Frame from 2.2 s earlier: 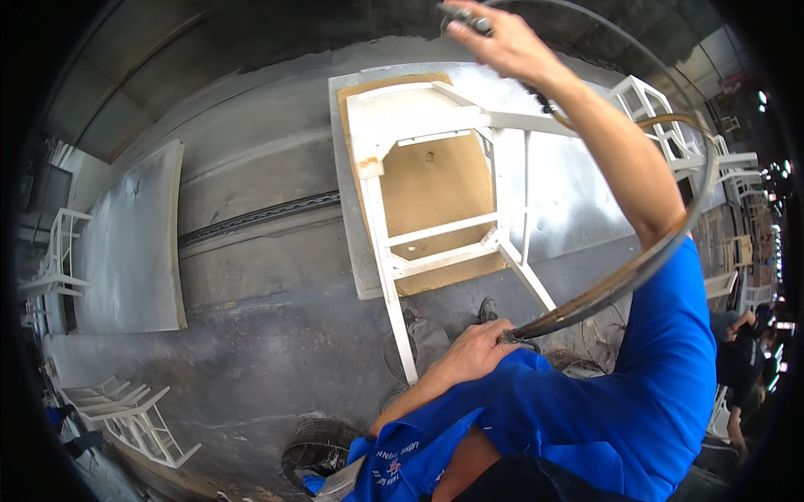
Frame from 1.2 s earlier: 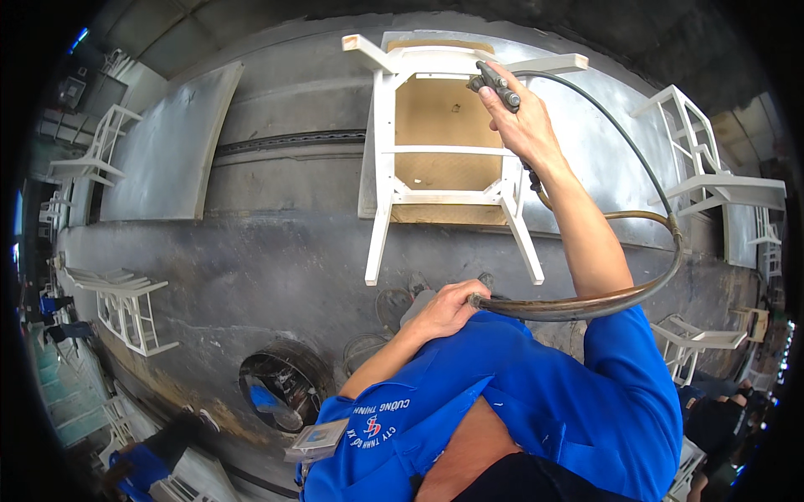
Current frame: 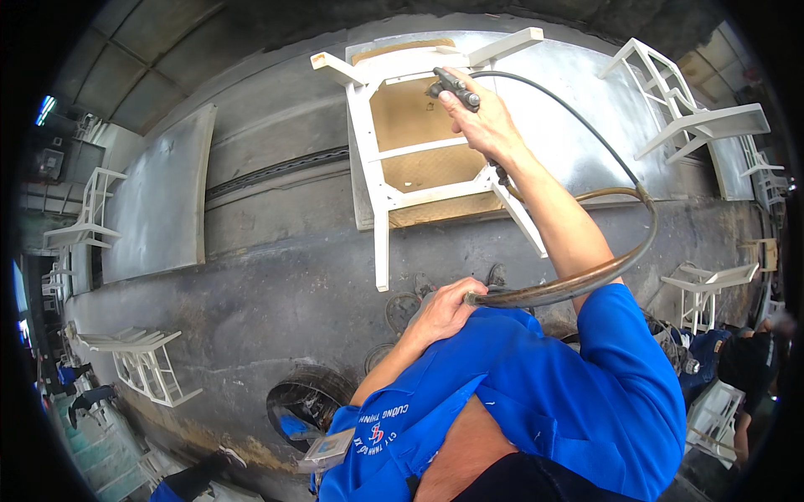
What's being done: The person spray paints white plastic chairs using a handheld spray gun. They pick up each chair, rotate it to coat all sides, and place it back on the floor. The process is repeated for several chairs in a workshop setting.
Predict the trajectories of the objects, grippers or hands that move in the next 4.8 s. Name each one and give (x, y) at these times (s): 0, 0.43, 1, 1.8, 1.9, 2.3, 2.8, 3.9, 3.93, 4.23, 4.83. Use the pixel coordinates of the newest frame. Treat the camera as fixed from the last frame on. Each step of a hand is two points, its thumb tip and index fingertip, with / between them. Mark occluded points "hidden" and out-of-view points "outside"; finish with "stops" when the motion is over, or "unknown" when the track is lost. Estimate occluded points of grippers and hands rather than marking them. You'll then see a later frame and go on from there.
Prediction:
metal spray gun: (455, 89) (604, 129) (587, 98) (588, 183) (588, 176) (602, 132) (599, 176) (624, 224) (623, 218) (558, 186) (543, 193)
dark spray hose: (590, 279) (652, 298) (665, 246) (660, 263) (660, 261) (668, 264) (664, 272) (670, 349) (668, 352) (638, 356) (615, 374)
left hand: (478, 302)/(482, 294) (551, 289)/(555, 283) (607, 295)/(609, 278) (613, 290)/(614, 275) (612, 290)/(613, 275) (607, 290)/(609, 275) (608, 292)/(611, 277) (580, 309)/(590, 297) (574, 311)/(584, 299) (515, 322)/(528, 312) (487, 322)/(500, 311)
right hand: (444, 97)/(446, 76) (599, 129)/(591, 107) (588, 102)/(577, 86) (587, 187)/(577, 171) (589, 180)/(578, 164) (603, 137)/(593, 118) (599, 180)/(589, 163) (618, 231)/(616, 206) (617, 225)/(616, 200) (548, 199)/(546, 164) (530, 208)/(532, 168)

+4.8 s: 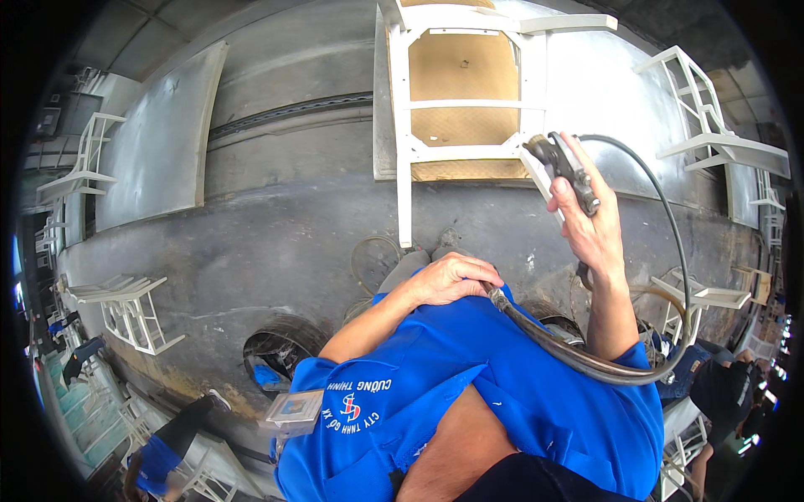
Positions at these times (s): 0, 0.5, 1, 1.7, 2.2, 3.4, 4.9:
metal spray gun: (568, 169) (472, 168) (365, 231) (360, 88) (391, 121) (357, 100) (539, 171)
dark spray hose: (609, 370) (566, 363) (385, 420) (326, 350) (338, 340) (324, 337) (414, 373)
left hand: (485, 292)/(500, 283) (439, 292)/(457, 282) (316, 295)/(329, 293) (278, 280)/(287, 271) (274, 278)/(282, 270) (274, 273)/(283, 265) (361, 251)/(378, 249)
right hand: (553, 181)/(559, 141) (458, 182)/(465, 137) (352, 240)/(373, 209) (342, 94)/(368, 66) (374, 121)/(400, 103) (343, 104)/(365, 80) (526, 160)/(563, 154)

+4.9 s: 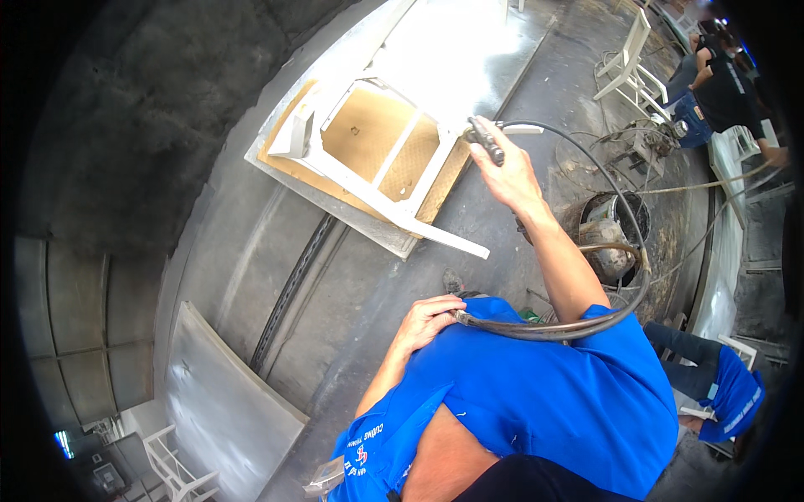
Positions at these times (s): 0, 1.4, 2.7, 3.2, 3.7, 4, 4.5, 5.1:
metal spray gun: (485, 141) (404, 111) (533, 117) (501, 141) (479, 186) (505, 144) (514, 180) (562, 255)
dark spray hose: (578, 330) (541, 249) (605, 256) (588, 248) (580, 242) (581, 259) (579, 285) (515, 381)
left hand: (455, 319)/(463, 304) (426, 294)/(431, 282) (482, 261)/(489, 246) (484, 263)/(488, 248) (479, 264)/(483, 249) (469, 272)/(475, 255) (468, 281)/(473, 264) (442, 304)/(455, 293)
right hand: (473, 145)/(482, 114) (393, 115)/(391, 93) (524, 110)/(528, 99) (498, 138)/(500, 127) (479, 183)/(475, 169) (501, 142)/(503, 128) (512, 176)/(514, 162) (555, 251)/(570, 236)

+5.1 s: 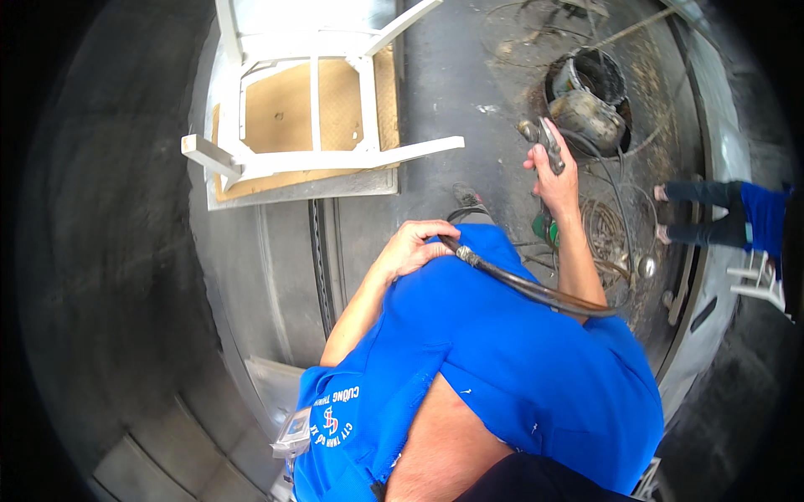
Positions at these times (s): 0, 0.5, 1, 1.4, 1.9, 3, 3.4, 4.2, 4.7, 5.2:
white chair frame: (308, 107) (308, 107) (308, 107) (308, 107) (308, 107) (308, 107) (308, 107) (308, 107) (316, 78) (304, 78)
metal spray gun: (544, 142) (550, 289) (548, 283) (568, 286) hidden hidden hidden hidden hidden hidden
dark spray hose: (553, 297) (532, 393) (604, 389) (609, 343) (641, 334) (540, 252) stops
left hand: (451, 250)/(458, 233) (481, 293)/(493, 281) (600, 265)/(600, 260) (608, 231)/(600, 231) (595, 258)/(593, 247) (178, 113)/(168, 114) (199, 92)/(193, 95) (425, 136)/(430, 146) (442, 127)/(449, 131) (427, 136)/(426, 146)
right hand: (534, 145)/(543, 121) (541, 298)/(563, 279) (552, 301)/(565, 273) (602, 322)/(593, 305) (620, 347)/(614, 349) (520, 255)/(519, 259) (543, 206)/(543, 211) (493, 27)/(493, 29) outside outside

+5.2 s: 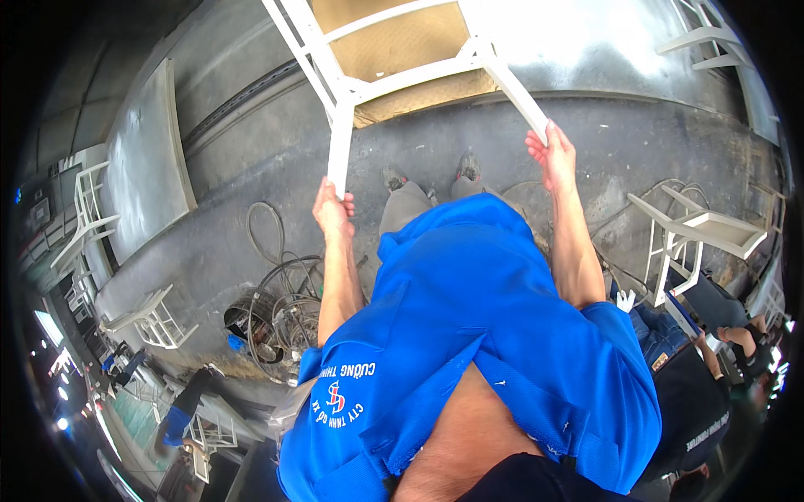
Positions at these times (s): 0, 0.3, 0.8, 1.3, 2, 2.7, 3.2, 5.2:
white chair frame: (389, 23) (396, 26) (401, 18) (404, 11) (405, 7) (410, 5) (408, 2) (445, 20)
left hand: (327, 182)/(328, 177) (264, 157)/(275, 149) (241, 136)/(267, 127) (238, 135)/(269, 125) (243, 137)/(274, 126) (261, 140)/(291, 131) (323, 164)/(334, 155) (393, 174)/(393, 173)
right hand: (549, 123)/(542, 121) (580, 72)/(567, 75) (610, 45)/(591, 52) (617, 45)/(602, 50) (621, 49)/(603, 57) (625, 65)/(610, 66) (605, 106)/(595, 102) (593, 139)/(583, 137)

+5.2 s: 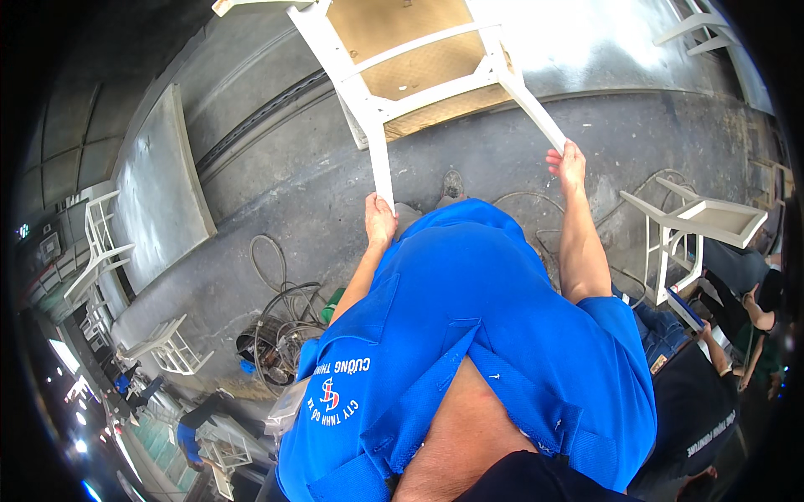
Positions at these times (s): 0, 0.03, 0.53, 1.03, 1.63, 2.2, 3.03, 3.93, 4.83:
white chair frame: (412, 44) (412, 44) (419, 37) (425, 35) (432, 31) (441, 31) (449, 26) (459, 20) (459, 20)
left hand: (378, 197)/(380, 196) (379, 197)/(381, 196) (389, 188)/(389, 187) (397, 186)/(396, 185) (406, 181)/(402, 180) (419, 176)/(415, 176) (439, 179)/(432, 172) stops
right hand: (568, 140)/(560, 140) (569, 140)/(561, 139) (576, 133)/(569, 133) (582, 132)/(577, 130) (590, 131)/(584, 128) (596, 129)/(592, 129) (604, 128)/(601, 132) (503, 186)/(514, 190) (529, 206)/(536, 204)

